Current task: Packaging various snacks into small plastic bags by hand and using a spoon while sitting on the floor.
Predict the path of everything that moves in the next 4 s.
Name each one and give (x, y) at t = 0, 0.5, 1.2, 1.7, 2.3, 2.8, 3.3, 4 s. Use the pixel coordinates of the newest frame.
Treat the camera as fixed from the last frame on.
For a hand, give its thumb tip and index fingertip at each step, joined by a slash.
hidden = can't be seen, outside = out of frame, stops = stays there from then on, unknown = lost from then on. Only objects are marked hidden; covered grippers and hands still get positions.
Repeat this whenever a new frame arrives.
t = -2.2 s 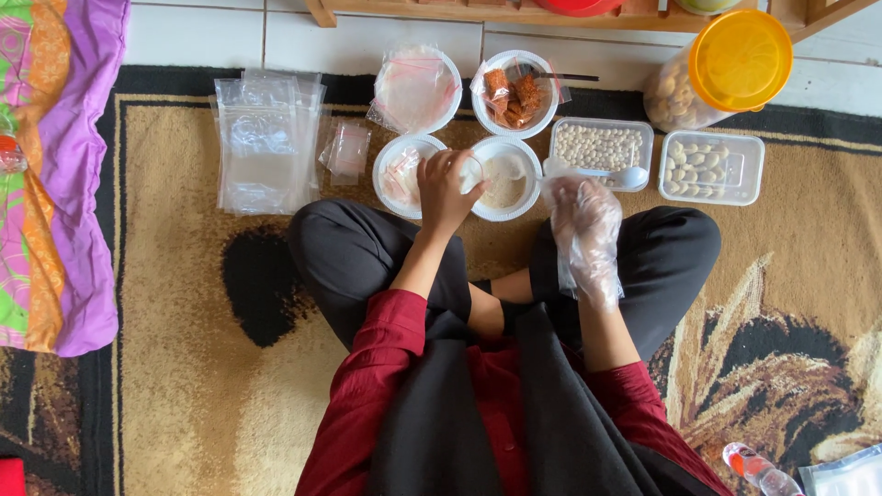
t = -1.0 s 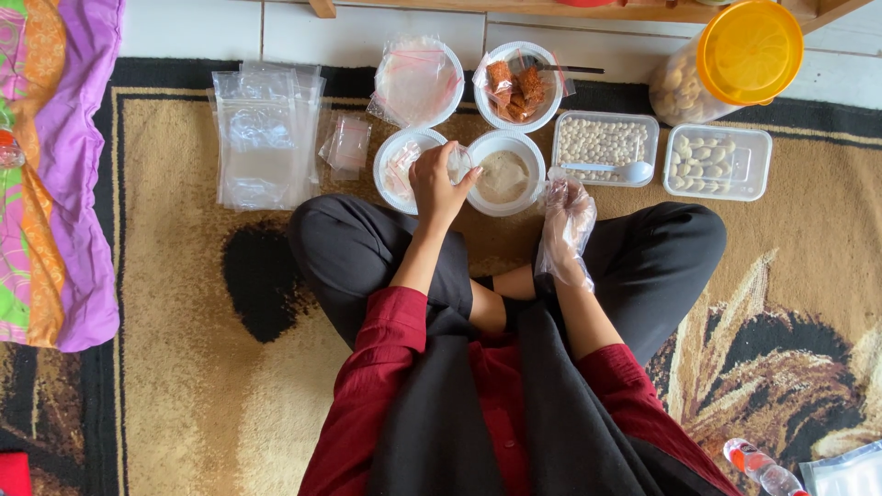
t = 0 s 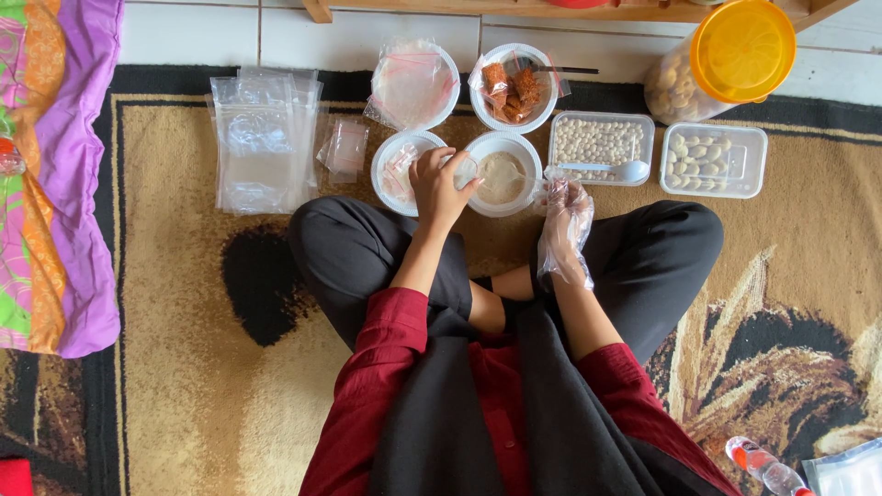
small clear plastic bag: (466, 172) (477, 176) (463, 157) (461, 156) (462, 156) (479, 168) (484, 175) (467, 156)
left hand: (478, 182)/(465, 155) (489, 190)/(479, 160) (484, 161)/(460, 140) (481, 158)/(456, 140) (481, 159)/(456, 139) (494, 177)/(477, 150) (501, 187)/(488, 158) (486, 160)/(460, 136)
right hand: (557, 177)/(548, 181) (560, 179)/(554, 184) (564, 182)/(551, 192) (540, 188)/(530, 190) (539, 188)/(535, 186) (572, 176)/(564, 179) (549, 189)/(551, 188) (547, 194)/(542, 193)

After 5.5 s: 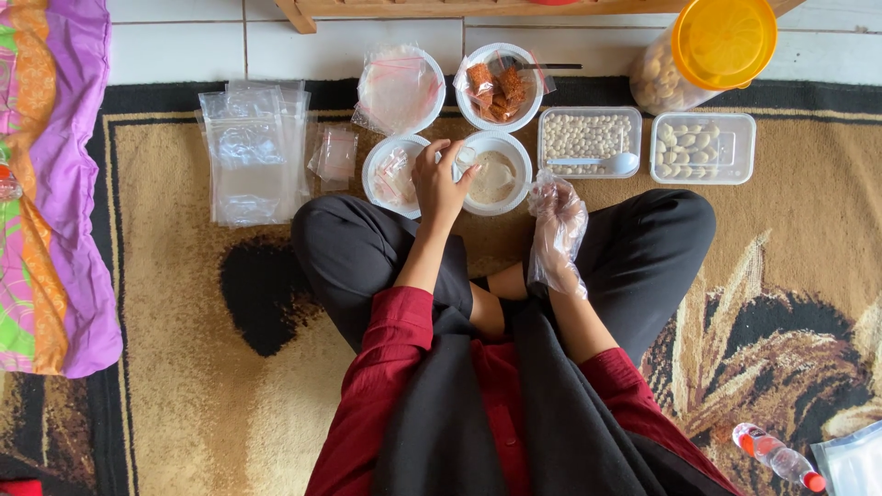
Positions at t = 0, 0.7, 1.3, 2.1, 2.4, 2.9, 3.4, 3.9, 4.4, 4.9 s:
small clear plastic bag: (464, 161) (478, 175) (458, 160) (458, 159) (458, 160) (457, 158) (459, 155) (475, 169) (474, 170) (448, 155)
clear plastic spoon: (514, 185) (506, 177) (523, 174) (506, 175) (504, 176) (503, 180) (518, 167) (516, 169) (505, 173) (505, 192)
left hand: (478, 169)/(461, 144) (490, 189)/(483, 158) (475, 167)/(454, 137) (475, 165)/(454, 137) (475, 165)/(455, 138) (477, 161)/(454, 138) (481, 153)/(460, 138) (488, 183)/(475, 151) (485, 179)/(471, 151) (469, 160)/(443, 138)
right hand: (548, 182)/(538, 186) (535, 193)/(535, 192) (561, 179)/(555, 184) (527, 174)/(523, 182) (526, 178)/(520, 185) (535, 179)/(527, 183) (569, 173)/(566, 177) (568, 175)/(562, 179) (522, 197)/(522, 196) (535, 186)/(525, 189)

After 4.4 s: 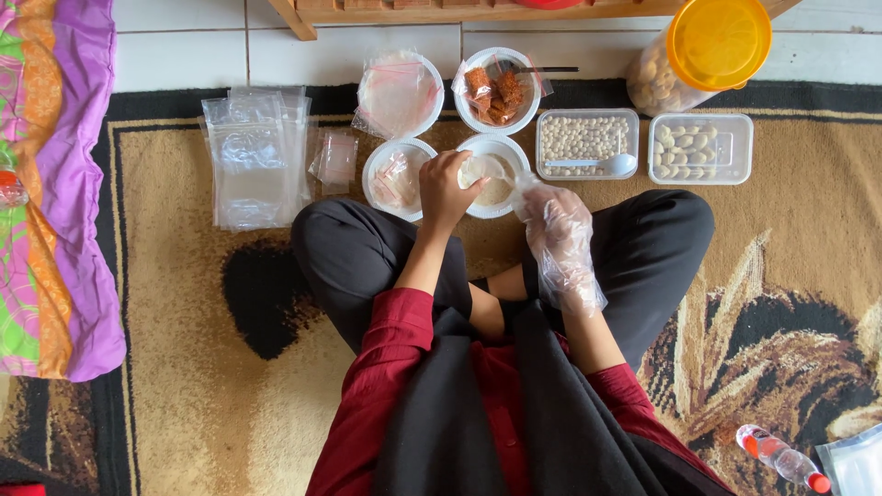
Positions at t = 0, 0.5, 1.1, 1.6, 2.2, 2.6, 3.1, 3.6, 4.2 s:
small clear plastic bag: (473, 172) (447, 158) stops
clear plastic spoon: (503, 175) (504, 194) (496, 191) (507, 172) (509, 189) (509, 186) (503, 177) (523, 188) (518, 192)
left hand: (484, 181)/(470, 154) (468, 163)/(442, 142) stops
right hand: (520, 198)/(521, 197) (533, 188)/(523, 191) (522, 183)/(515, 189) (536, 173)/(528, 179) (530, 179)/(525, 185) (537, 179)/(526, 186) (528, 171)/(521, 176) (547, 186)/(538, 184) (540, 193)/(531, 186)

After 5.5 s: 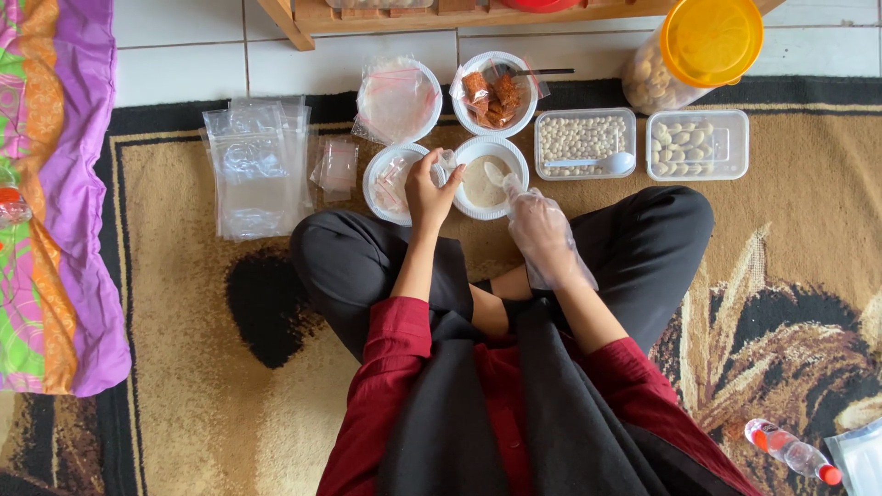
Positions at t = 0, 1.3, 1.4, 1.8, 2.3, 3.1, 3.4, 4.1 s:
small clear plastic bag: (444, 167) (447, 195) stops
clear plastic spoon: (500, 179) (492, 195) (499, 193) (491, 203) (483, 184) (508, 180) (499, 206) (508, 171)
left hand: (466, 168)/(442, 151) (463, 196)/(451, 184) (463, 196)/(451, 184) (462, 196)/(451, 185) (465, 196)/(456, 186) stops
right hand: (520, 206)/(516, 210) (495, 206)/(501, 213) (508, 207)/(512, 208) (499, 220)/(501, 216) (496, 199)/(497, 202) (523, 205)/(524, 209) (505, 221)/(507, 223) (511, 194)/(515, 199)

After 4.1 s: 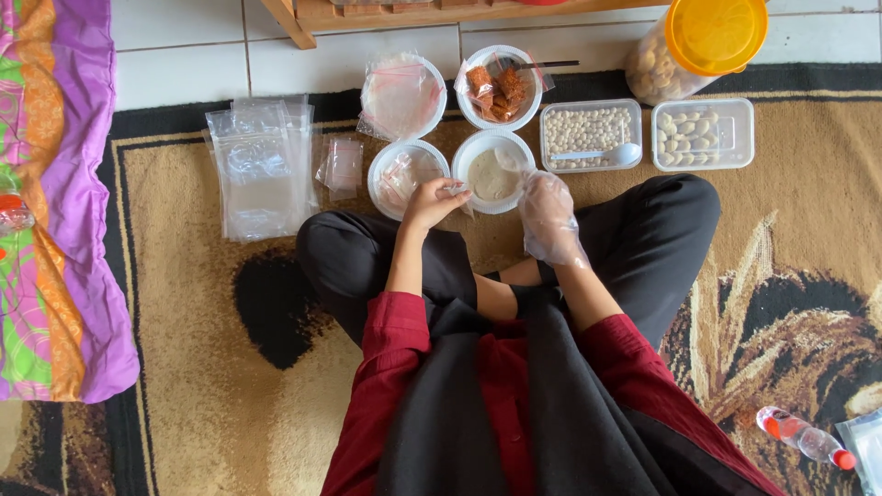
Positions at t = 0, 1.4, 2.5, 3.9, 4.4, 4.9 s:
clear plastic spoon: (514, 164) (511, 172) (510, 166) (496, 189) (491, 194) (507, 179)
right hand: (518, 187)/(522, 192) (521, 194)/(527, 196) (524, 182)/(530, 182) (511, 217)/(512, 213) (501, 224)/(503, 227) (514, 209)/(519, 210)

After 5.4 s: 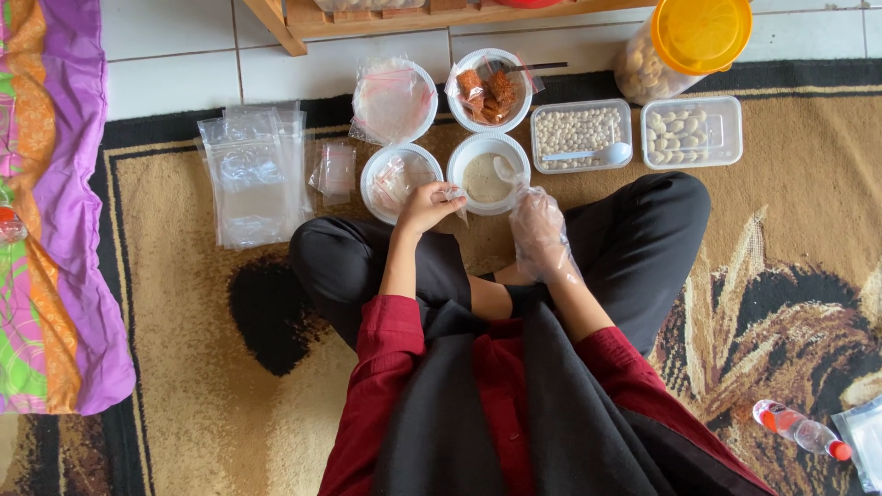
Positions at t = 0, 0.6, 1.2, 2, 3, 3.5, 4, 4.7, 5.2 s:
clear plastic spoon: (510, 175) (503, 173) (501, 187) (508, 163) (505, 169) (497, 183) (491, 166) (506, 167) (504, 165)
right hand: (517, 208)/(523, 207) (514, 201)/(517, 201) (514, 198)/(517, 204) (516, 165)/(521, 173) (523, 181)/(527, 182) (510, 193)/(511, 194) (510, 182)/(510, 183) (522, 185)/(522, 195) (514, 171)/(516, 178)

